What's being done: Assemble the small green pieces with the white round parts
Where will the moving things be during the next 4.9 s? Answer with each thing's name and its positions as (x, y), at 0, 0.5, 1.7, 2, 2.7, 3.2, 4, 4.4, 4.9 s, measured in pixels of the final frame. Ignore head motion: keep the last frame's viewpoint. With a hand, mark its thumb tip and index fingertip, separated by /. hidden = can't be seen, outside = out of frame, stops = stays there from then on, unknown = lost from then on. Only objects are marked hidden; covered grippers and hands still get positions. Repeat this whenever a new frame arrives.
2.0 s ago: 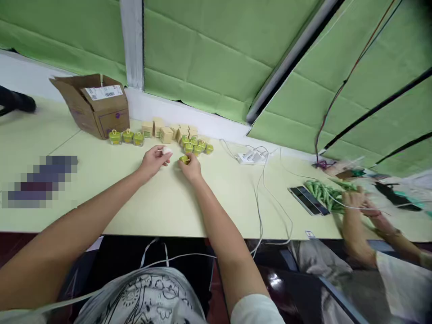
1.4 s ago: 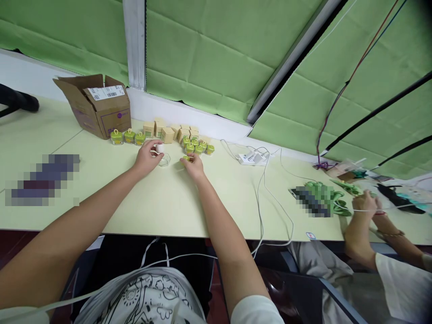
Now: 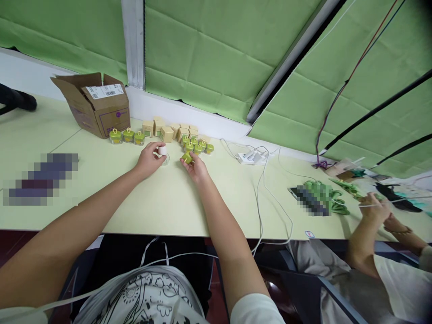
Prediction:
green plastic lid: (188, 157) (187, 157) (190, 159) (183, 162) (181, 165) (182, 164) (181, 163) (182, 157) (184, 156)
white round part: (163, 150) (163, 151) (164, 151) (165, 152) (165, 150) (170, 155) (170, 157) stops
left hand: (165, 157)/(165, 146) (166, 157)/(165, 146) (167, 158)/(166, 146) (168, 159)/(167, 146) (167, 157)/(168, 146) (172, 161)/(170, 147) (170, 164)/(171, 152) (168, 162)/(170, 153) (170, 164)/(172, 157)
right hand: (190, 152)/(189, 153) (190, 151)/(188, 154) (180, 159)/(187, 154) (177, 165)/(183, 154) (190, 151)/(189, 149) (185, 172)/(185, 158) (179, 169)/(180, 160) (177, 162)/(181, 151) (177, 158)/(183, 152)

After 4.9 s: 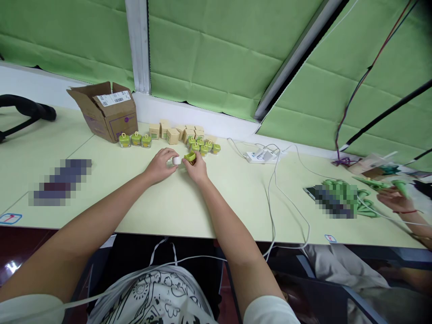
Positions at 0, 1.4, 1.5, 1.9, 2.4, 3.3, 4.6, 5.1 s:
white round part: (177, 160) (176, 161) (176, 161) (176, 161) (176, 160) (176, 161) hidden (177, 170)

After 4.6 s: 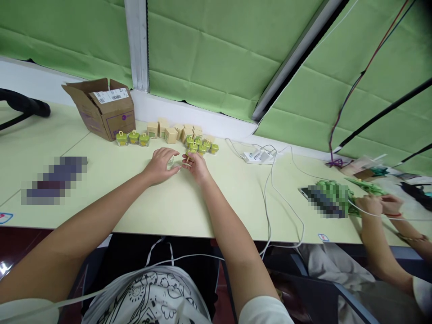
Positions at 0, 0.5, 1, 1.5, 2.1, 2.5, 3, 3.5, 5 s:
green plastic lid: (188, 159) (184, 152) (183, 153) (182, 153) (180, 154) (180, 154) (179, 155) (175, 151) (177, 155)
thin cream stick with ring end: (185, 163) (180, 162) (179, 160) (178, 158) hidden hidden hidden hidden hidden
left hand: (180, 166)/(179, 156) (178, 159)/(179, 164) (178, 157)/(179, 157) (177, 157)/(178, 158) (175, 158)/(177, 157) (178, 154)/(176, 151) (175, 149)/(178, 151) (172, 145)/(176, 150) (175, 147)/(178, 147)
right hand: (188, 153)/(189, 155) (181, 154)/(181, 151) (182, 153)/(182, 148) (181, 155)/(180, 148) (176, 159)/(177, 148) (172, 160)/(177, 146) (172, 160)/(175, 146) (175, 156)/(178, 149) (179, 155)/(179, 159)

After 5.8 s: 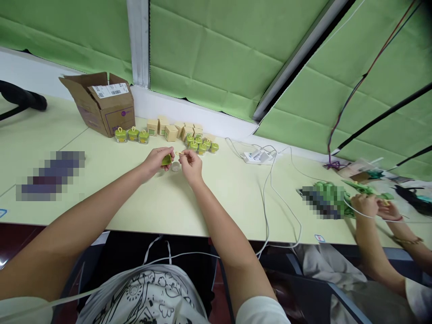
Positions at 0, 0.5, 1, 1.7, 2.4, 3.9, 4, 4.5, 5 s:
thin cream stick with ring end: (182, 155) (177, 156) (177, 156) (177, 156) (178, 161) (176, 156) (176, 156) (181, 152) (172, 157)
right hand: (181, 154)/(181, 156) (178, 155)/(177, 156) (178, 155)/(177, 155) (179, 153)/(178, 155) (180, 156)/(183, 157) (176, 154)/(177, 153) (177, 153)/(178, 153) (179, 150)/(183, 148) (171, 160)/(171, 157)

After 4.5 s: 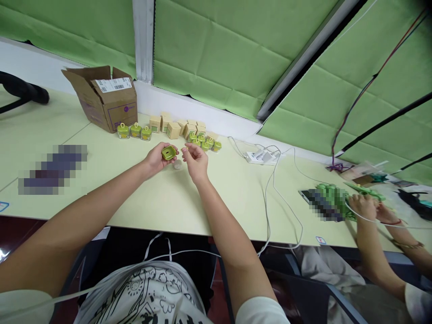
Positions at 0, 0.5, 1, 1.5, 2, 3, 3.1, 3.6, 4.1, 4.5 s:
green plastic lid: (168, 153) (168, 153) (170, 155) (171, 157) (171, 159) (173, 157) (174, 157) (176, 158) (175, 156) (185, 151)
thin cream stick with ring end: (184, 149) (175, 155) (176, 156) (177, 158) hidden hidden hidden hidden hidden (176, 149)
left hand: (170, 145)/(175, 149) (170, 146)/(174, 148) (175, 148)/(178, 150) (177, 149)/(182, 151) (178, 148)/(181, 150) (179, 145)/(177, 143) (180, 146)/(178, 143) (182, 148)/(180, 144) (178, 142)/(181, 145) (183, 149)/(183, 145)
right hand: (182, 148)/(186, 145) (173, 157)/(173, 154) (174, 158)/(172, 156) (173, 157)/(170, 157) (172, 158)/(170, 156) (173, 155)/(174, 149) (173, 156)/(173, 150) (176, 156)/(176, 155) (177, 155)/(178, 155) (185, 149)/(187, 150)

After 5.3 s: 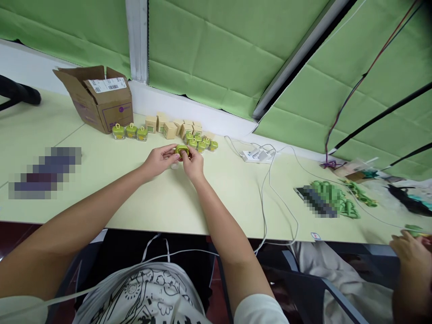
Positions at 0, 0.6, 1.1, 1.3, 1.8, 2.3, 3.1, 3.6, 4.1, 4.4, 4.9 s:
green plastic lid: (182, 149) (181, 149) (184, 150) (192, 149) (191, 151) (190, 151) (188, 152) stops
left hand: (181, 157)/(179, 145) (180, 156)/(179, 144) (177, 158)/(179, 144) (177, 167)/(181, 153) (174, 169)/(182, 167) (175, 168)/(182, 161) stops
right hand: (181, 148)/(180, 149) (181, 147)/(180, 145) (185, 144)/(188, 149) (195, 143)/(197, 150) (193, 145)/(196, 152) (191, 144)/(197, 150) (188, 146)/(193, 151) stops

